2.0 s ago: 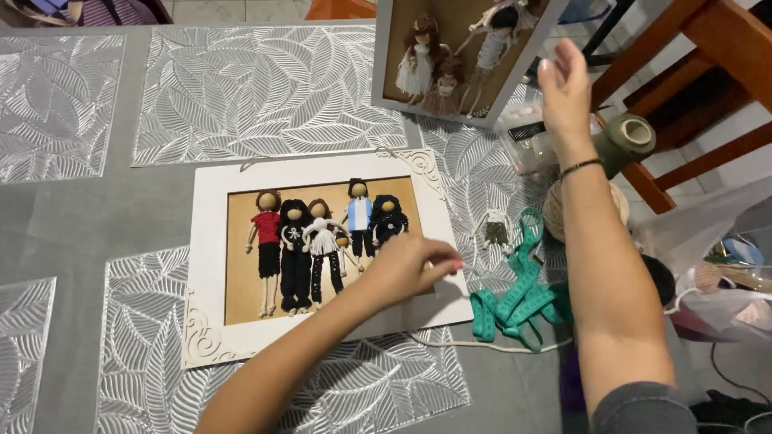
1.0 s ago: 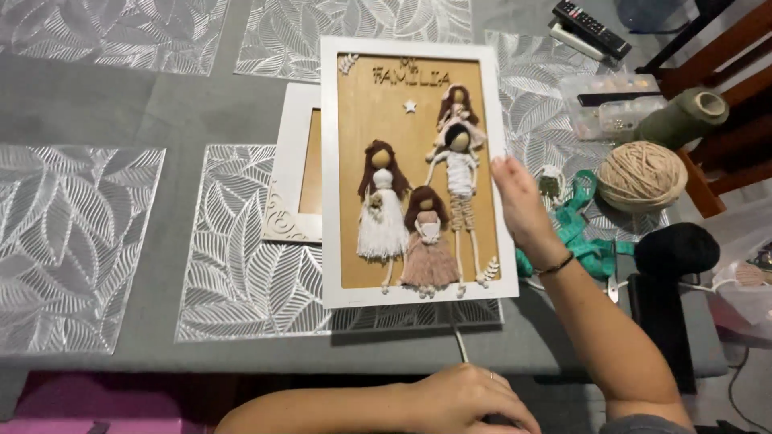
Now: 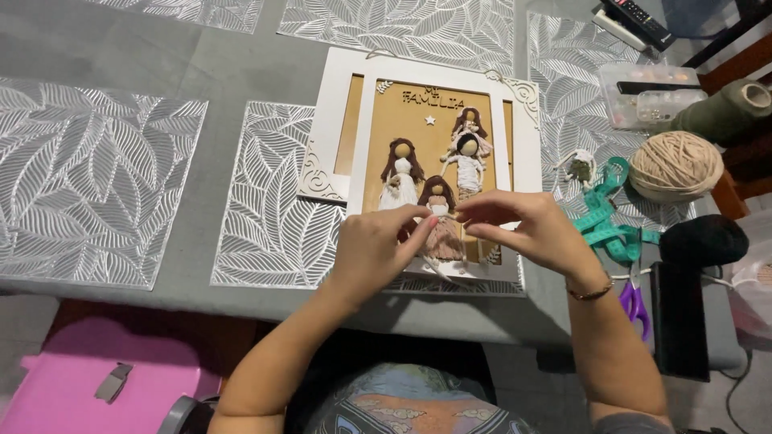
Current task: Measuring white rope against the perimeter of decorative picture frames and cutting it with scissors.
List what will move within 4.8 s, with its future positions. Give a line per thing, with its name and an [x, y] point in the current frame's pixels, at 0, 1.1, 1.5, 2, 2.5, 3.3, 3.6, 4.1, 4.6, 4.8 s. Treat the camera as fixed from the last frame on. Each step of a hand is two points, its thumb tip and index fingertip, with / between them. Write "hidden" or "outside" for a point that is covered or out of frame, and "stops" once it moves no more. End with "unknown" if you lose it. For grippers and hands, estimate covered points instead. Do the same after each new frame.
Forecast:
long white rope: [444, 241] [502, 277] [578, 267] [632, 269] [630, 338] [430, 263] [429, 260] [425, 256] [433, 251] [432, 251]
left hand: [432, 224]/[429, 219] [495, 340]/[505, 337] [545, 286]/[560, 301] [431, 263]/[428, 244] [425, 278]/[406, 242] [429, 275]/[443, 255] [428, 278]/[436, 251] [429, 270]/[425, 247] [430, 263]/[427, 253] [431, 261]/[425, 251]
right hand: [466, 233]/[455, 208] [512, 230]/[516, 221] [609, 267]/[610, 262] [770, 260]/[769, 256] [671, 386]/[609, 361] [449, 189]/[440, 186] [444, 187]/[441, 184] [443, 181]/[439, 181] stops

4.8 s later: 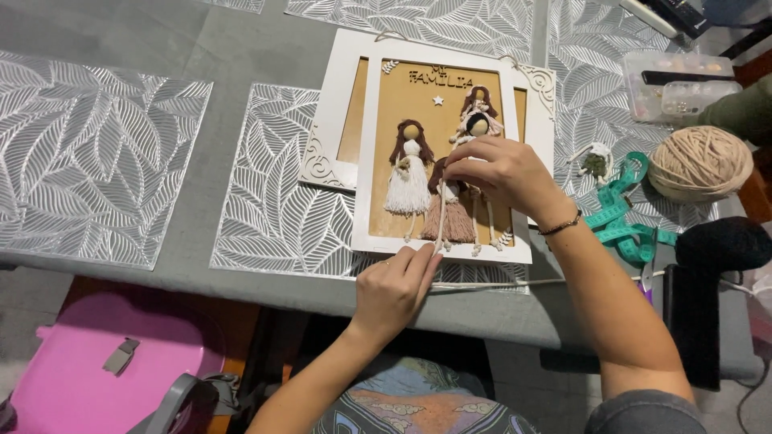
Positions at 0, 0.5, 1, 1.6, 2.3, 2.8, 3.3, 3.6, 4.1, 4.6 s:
white "Mi Familia" box frame with dolls: [440, 148] [440, 148] [440, 148] [440, 148] [441, 140] outside outside [500, 48] stops
long white rope: [439, 247] [439, 246] [437, 243] [481, 269] [475, 275] [465, 278] [463, 279] [467, 279] [525, 279] [516, 281]
green measuring tape: [621, 218] [621, 218] [621, 218] [621, 218] [621, 218] [621, 218] [621, 218] [621, 218] [621, 218] [607, 226]
left hand: [437, 258]/[431, 247] [435, 256]/[431, 248] [434, 253]/[429, 249] [440, 279]/[441, 274] [431, 286]/[433, 281] [430, 286]/[429, 282] [431, 289]/[430, 286] [429, 288]/[428, 280] [447, 284]/[446, 278] [435, 286]/[434, 279]
right hand: [453, 172]/[447, 174] [453, 173]/[447, 174] [457, 170]/[453, 170] [526, 264]/[522, 262] [522, 202]/[516, 185] [476, 51]/[474, 54] [435, 23]/[462, 48] [436, 36]/[444, 45] [640, 193]/[649, 236] [658, 202]/[657, 201]

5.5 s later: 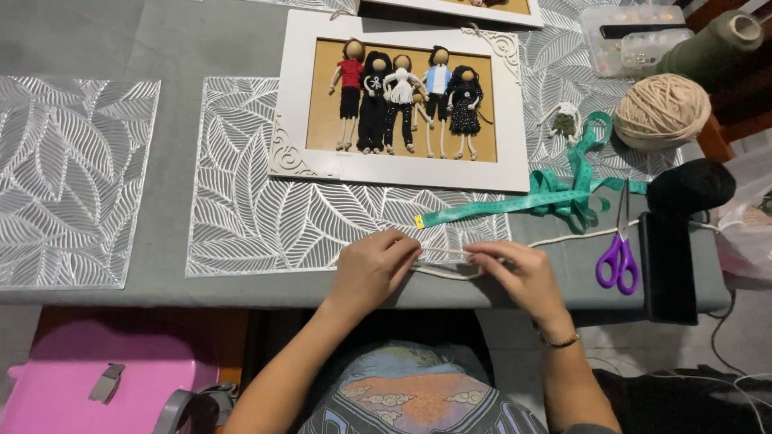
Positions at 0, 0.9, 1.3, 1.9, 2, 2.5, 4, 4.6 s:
long white rope: [449, 272] [459, 272] [462, 274] stops
left hand: [417, 252]/[417, 248] [413, 220]/[412, 221] [413, 221]/[412, 227] [412, 222]/[412, 225] [411, 222]/[412, 225] [410, 222]/[412, 225] [410, 218]/[406, 218] [419, 218]/[416, 216]
right hand: [473, 258]/[464, 247] [478, 213]/[473, 209] [485, 209]/[482, 200] [503, 205]/[486, 198] [506, 203]/[488, 193] [529, 190]/[525, 178] [516, 210]/[518, 192] [515, 211]/[517, 199]

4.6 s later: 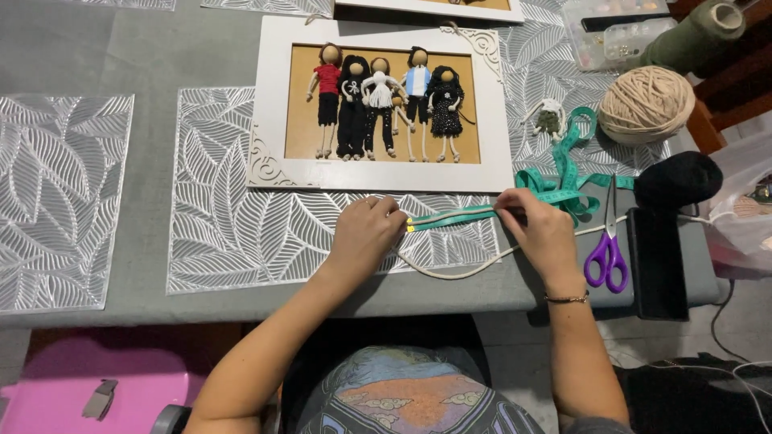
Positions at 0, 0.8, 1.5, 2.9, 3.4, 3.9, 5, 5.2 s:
long white rope: [451, 276] [449, 277] [443, 228] [459, 205] [459, 206] [490, 218] [500, 241] [507, 243]
purple-handled scissors: [608, 250] [608, 250] [608, 250] [608, 250] [608, 250] [608, 250] [607, 254] [615, 287]
left hand: [402, 224]/[399, 222] [420, 222]/[416, 218] [420, 223]/[416, 219] [409, 223]/[404, 223] [408, 225]/[402, 225] [478, 231]/[479, 221] [464, 218]/[459, 220] [468, 219]/[462, 221]
right hand: [499, 213]/[500, 201] [464, 217]/[466, 215] [453, 225]/[452, 222] [507, 213]/[507, 211] [507, 215]/[506, 210] [489, 229]/[496, 225] [592, 282]/[620, 256] [601, 311]/[623, 288]

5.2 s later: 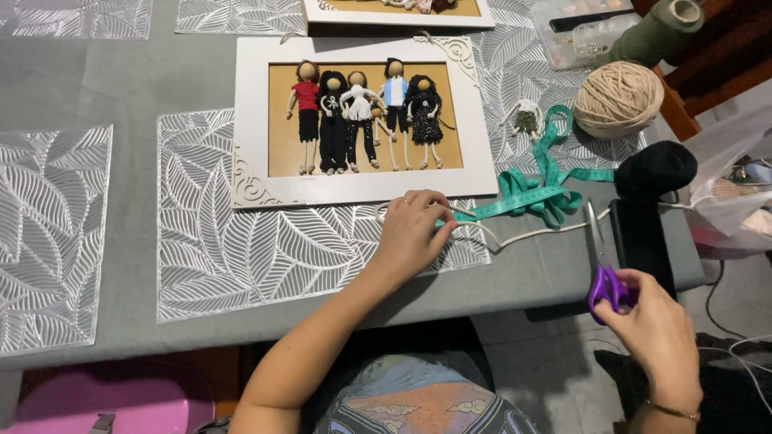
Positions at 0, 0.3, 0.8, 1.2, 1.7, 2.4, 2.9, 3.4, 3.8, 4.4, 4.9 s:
long white rope: [495, 244] [504, 243] [513, 247] [509, 246] [520, 246] [535, 234] [545, 204] [532, 203] stops
short piece of white rope: hidden hidden hidden hidden [439, 209] [414, 212] [399, 217] [394, 217] [395, 211] [437, 228] [443, 227]
green measuring tape: [537, 194] [537, 194] [537, 194] [537, 194] [537, 194] [537, 195] [538, 167] [550, 166] stops
purple-handled scissors: [604, 277] [505, 330] [483, 279] [484, 278] [600, 266] [589, 265] stops
left hand: [455, 223]/[449, 224] [464, 225]/[457, 227] [472, 242]/[463, 242] [471, 240]/[462, 239] [428, 235]/[429, 236] [391, 244]/[392, 235] [387, 253]/[389, 243] [400, 256]/[403, 247] [428, 248]/[428, 242] [444, 235]/[437, 229] [443, 236]/[435, 230]
right hand: [593, 303]/[612, 278] [494, 344]/[493, 349] [469, 292]/[463, 302] [463, 290]/[471, 307] [587, 286]/[611, 251] [454, 221]/[445, 214] [550, 128]/[554, 106] [450, 218]/[447, 211] [452, 224]/[448, 217] [449, 231]/[448, 224] [447, 237]/[443, 230]

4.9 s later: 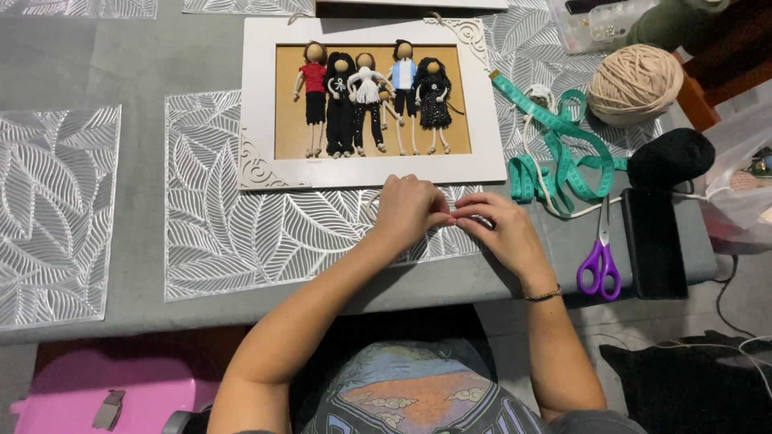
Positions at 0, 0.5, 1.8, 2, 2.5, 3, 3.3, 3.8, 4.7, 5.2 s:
short piece of white rope: [451, 213] [423, 210] [412, 213] [412, 211] [410, 212] [411, 215] stops
left hand: [451, 223]/[442, 216] [402, 218]/[399, 210] [366, 213]/[364, 205] [366, 214]/[365, 208] [363, 214]/[362, 211] [361, 212]/[362, 208] [364, 219]/[361, 213] [369, 221]/[370, 211] [386, 243]/[392, 218] [383, 237]/[385, 219]
right hand: [455, 223]/[451, 216] [452, 219]/[453, 215] [460, 215]/[461, 212] [461, 213]/[462, 210] [460, 212]/[461, 210] [461, 213]/[464, 212] [462, 216]/[462, 213] [461, 218]/[459, 211] [433, 223]/[428, 219] [441, 226]/[441, 221]

